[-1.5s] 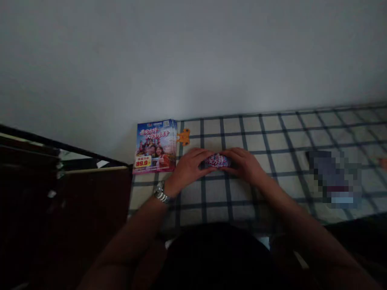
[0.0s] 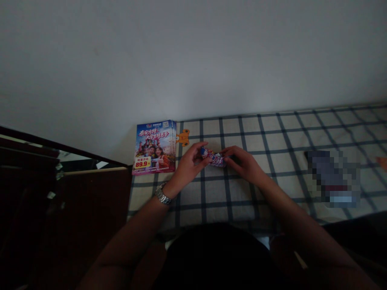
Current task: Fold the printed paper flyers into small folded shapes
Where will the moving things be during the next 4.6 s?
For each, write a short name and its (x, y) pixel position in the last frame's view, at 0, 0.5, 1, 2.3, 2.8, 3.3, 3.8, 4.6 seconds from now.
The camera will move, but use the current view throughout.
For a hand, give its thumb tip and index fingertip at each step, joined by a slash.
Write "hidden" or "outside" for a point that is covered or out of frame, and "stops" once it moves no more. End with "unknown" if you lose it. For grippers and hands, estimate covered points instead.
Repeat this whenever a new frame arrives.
folded printed paper boat: (215, 157) (215, 157) (226, 145) (232, 144) (233, 142) (224, 153) (219, 159) (217, 163)
folded printed paper boat: (214, 161) (214, 161) (213, 159) (207, 148) (204, 146) (202, 145) (203, 144) (212, 151)
left hand: (211, 159)/(207, 144) (211, 160)/(208, 143) (209, 159)/(207, 145) (204, 155)/(207, 144) (202, 154)/(204, 140) (201, 152)/(201, 139) (200, 151)/(199, 139) (205, 160)/(209, 150)
right hand: (225, 160)/(225, 159) (228, 157)/(225, 157) (239, 147)/(235, 148) (235, 151)/(234, 142) (236, 150)/(235, 138) (230, 161)/(230, 149) (227, 165)/(223, 154) (227, 166)/(221, 155)

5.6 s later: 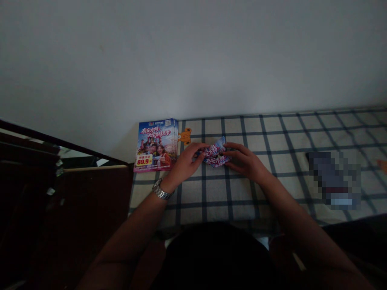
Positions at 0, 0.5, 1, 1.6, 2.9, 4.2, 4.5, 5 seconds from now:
folded printed paper boat: (213, 150) (214, 149) (214, 152) (214, 155) (216, 156) stops
left hand: (205, 154)/(210, 147) (203, 153)/(209, 147) (204, 153)/(211, 150) (205, 155)/(213, 152) (214, 170)/(218, 151) stops
right hand: (227, 164)/(222, 154) (228, 165)/(222, 155) (228, 166)/(222, 154) (226, 169)/(221, 152) (225, 168)/(223, 146) stops

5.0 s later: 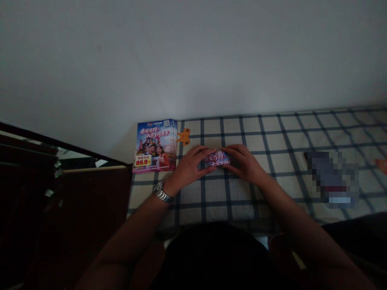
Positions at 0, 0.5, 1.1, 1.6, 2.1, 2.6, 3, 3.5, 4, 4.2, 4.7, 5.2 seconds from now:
left hand: (216, 170)/(218, 150) (214, 167)/(217, 152) (214, 165)/(214, 159) (214, 164)/(214, 160) (212, 161)/(213, 156) (211, 158)/(210, 158) (211, 159)/(211, 158) (210, 157)/(210, 156) (214, 162)/(211, 149) (214, 162)/(213, 150) (215, 167)/(215, 148) (216, 168)/(216, 155)

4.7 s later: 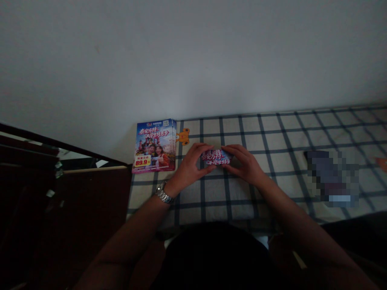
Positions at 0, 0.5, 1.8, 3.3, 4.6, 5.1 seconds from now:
left hand: (215, 167)/(214, 148) (216, 168)/(216, 155) (212, 166)/(215, 150) (213, 167)/(217, 150) (211, 167)/(217, 152) (212, 166)/(218, 156)
right hand: (223, 166)/(221, 148) (221, 166)/(218, 150) (222, 165)/(218, 151) (226, 165)/(221, 148) (227, 166)/(220, 151) (226, 165)/(223, 157)

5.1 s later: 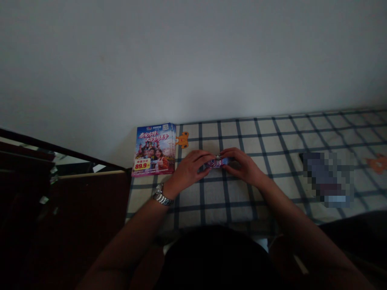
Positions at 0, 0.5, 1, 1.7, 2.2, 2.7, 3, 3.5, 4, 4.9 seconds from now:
folded printed paper boat: (216, 164) (229, 150) (256, 134) (262, 132) stops
folded printed paper boat: (216, 161) (229, 148) (256, 131) (263, 129) stops
left hand: (211, 169)/(216, 159) (209, 165)/(211, 145) (209, 166)/(214, 153) (209, 167)/(214, 155) (209, 167)/(214, 157) (210, 168)/(215, 158) (207, 166)/(211, 158) (164, 168)/(165, 162) (159, 175)/(159, 163) (155, 161)/(157, 161)
right hand: (225, 168)/(222, 160) (236, 155)/(236, 149) (259, 139)/(262, 133) (265, 136)/(268, 130) (243, 147)/(240, 140) (229, 158)/(226, 151) stops

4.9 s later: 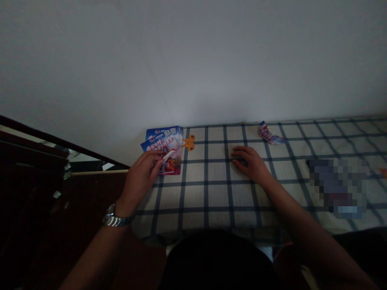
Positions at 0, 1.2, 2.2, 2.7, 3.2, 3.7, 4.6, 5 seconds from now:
colorful printed flyer: (160, 153) (218, 154) (217, 154) (217, 154) (217, 153) (217, 151) (217, 158) (217, 158)
left hand: (162, 161)/(164, 161) (223, 178)/(227, 166) (213, 172)/(216, 158) (214, 174)/(216, 158) (213, 177)/(217, 162) (211, 168)/(215, 163) (210, 164)/(214, 158) (210, 164)/(213, 155)
right hand: (235, 161)/(231, 156) (233, 165)/(229, 156) (231, 174)/(228, 160) (232, 178)/(227, 163) (233, 175)/(228, 164) (233, 177)/(229, 163) (232, 166)/(231, 160) (231, 165)/(230, 161)

